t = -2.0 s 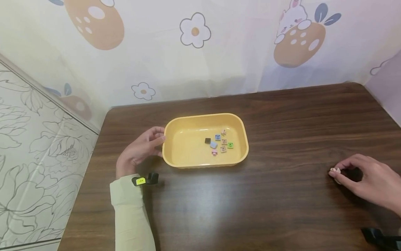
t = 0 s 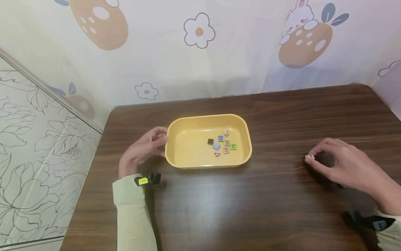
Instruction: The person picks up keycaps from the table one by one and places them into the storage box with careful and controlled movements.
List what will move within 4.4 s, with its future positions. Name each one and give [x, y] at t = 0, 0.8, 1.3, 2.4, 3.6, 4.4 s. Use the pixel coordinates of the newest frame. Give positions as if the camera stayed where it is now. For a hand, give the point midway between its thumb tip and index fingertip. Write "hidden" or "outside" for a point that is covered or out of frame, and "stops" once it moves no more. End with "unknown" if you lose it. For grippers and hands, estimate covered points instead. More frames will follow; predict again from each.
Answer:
small pale pink patterned keycap: [310, 158] [302, 151] [287, 142] [261, 134] [234, 136] [223, 138]
right hand: [315, 160] [308, 155] [294, 146] [266, 138] [239, 139] [228, 143]

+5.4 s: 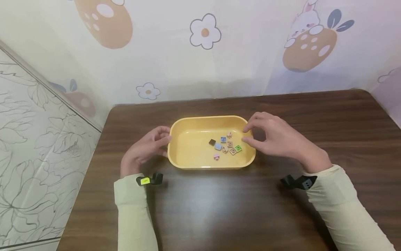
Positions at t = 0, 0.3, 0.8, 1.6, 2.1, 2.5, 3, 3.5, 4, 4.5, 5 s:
right hand: [251, 138] [262, 137] [268, 138] [283, 144] [291, 146] [299, 150] [310, 155] [326, 165] [341, 180] [348, 188] [357, 187]

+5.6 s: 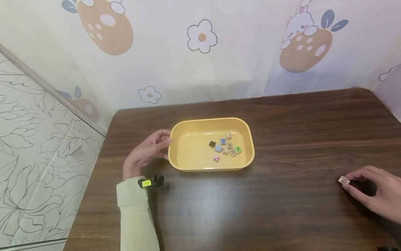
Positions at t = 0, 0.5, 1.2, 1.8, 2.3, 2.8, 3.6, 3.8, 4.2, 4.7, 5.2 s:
square beige-pink patterned keycap: [344, 181] [342, 179] [329, 173] [317, 166] [308, 162] [307, 160] [298, 155] [294, 153] [289, 148] [285, 142] [272, 138]
right hand: [353, 181] [350, 180] [337, 176] [324, 170] [316, 166] [315, 164] [305, 159] [300, 157] [296, 153] [293, 146] [280, 143]

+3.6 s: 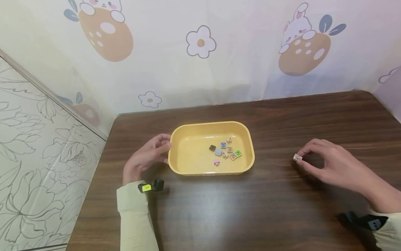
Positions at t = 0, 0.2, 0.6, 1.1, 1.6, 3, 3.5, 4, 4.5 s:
square beige-pink patterned keycap: [298, 158] [293, 156] [289, 151] [285, 145] [272, 142] [236, 140] [229, 145] [223, 150] hidden
right hand: [305, 162] [300, 160] [296, 156] [293, 149] [279, 147] [243, 143] [235, 148] [229, 154] [229, 152]

